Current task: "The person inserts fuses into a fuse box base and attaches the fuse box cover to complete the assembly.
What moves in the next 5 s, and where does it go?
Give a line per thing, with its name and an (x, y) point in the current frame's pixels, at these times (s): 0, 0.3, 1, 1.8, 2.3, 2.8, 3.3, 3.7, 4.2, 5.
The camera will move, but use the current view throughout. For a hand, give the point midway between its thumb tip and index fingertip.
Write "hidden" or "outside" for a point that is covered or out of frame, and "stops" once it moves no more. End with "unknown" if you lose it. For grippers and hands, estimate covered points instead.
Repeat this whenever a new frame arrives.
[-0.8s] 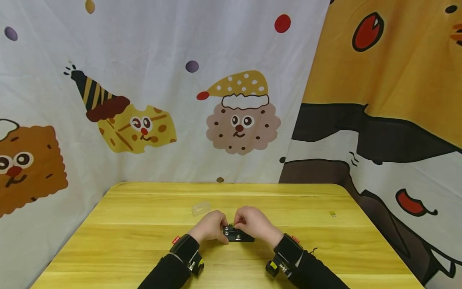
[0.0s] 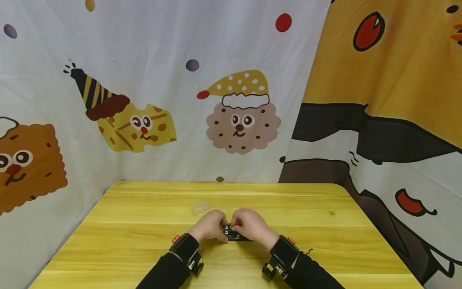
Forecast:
right hand: (235, 229) (235, 230) (235, 231) (235, 231) (235, 231) (235, 231) (234, 232) (234, 231) (248, 221) (299, 210)

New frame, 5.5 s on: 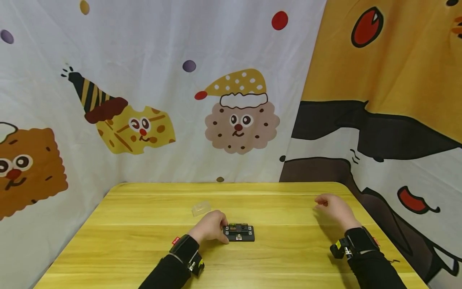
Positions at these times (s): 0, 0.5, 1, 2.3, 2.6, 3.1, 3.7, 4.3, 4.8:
small yellow blade fuse: (333, 212) (333, 212) hidden hidden (333, 215) (318, 207) (296, 208) (271, 215) (256, 223)
right hand: (320, 205) (334, 206) (337, 209) (338, 214) (339, 214) (324, 209) (302, 207) (276, 214) (260, 222)

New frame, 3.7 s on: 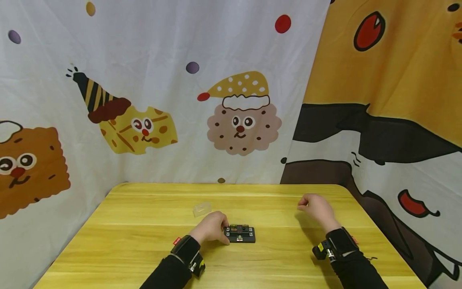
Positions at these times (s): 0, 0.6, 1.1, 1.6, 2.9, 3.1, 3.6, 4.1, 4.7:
small yellow blade fuse: (297, 210) (273, 216) (258, 224) (247, 228) (244, 230) stops
right hand: (303, 209) (277, 215) (261, 223) (251, 227) (246, 231) stops

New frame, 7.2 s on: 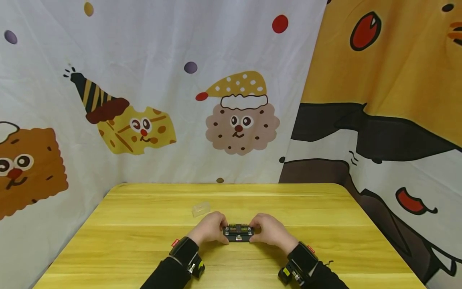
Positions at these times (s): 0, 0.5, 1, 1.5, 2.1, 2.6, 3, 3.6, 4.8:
clear plastic fuse box cover: (201, 209) (201, 209) (201, 209) (201, 209) (201, 208) (209, 209) (221, 212) (237, 219) (239, 227)
left hand: (230, 237) (230, 238) (221, 220) (206, 210) (195, 215) (203, 212) (216, 216) (232, 224) (235, 230)

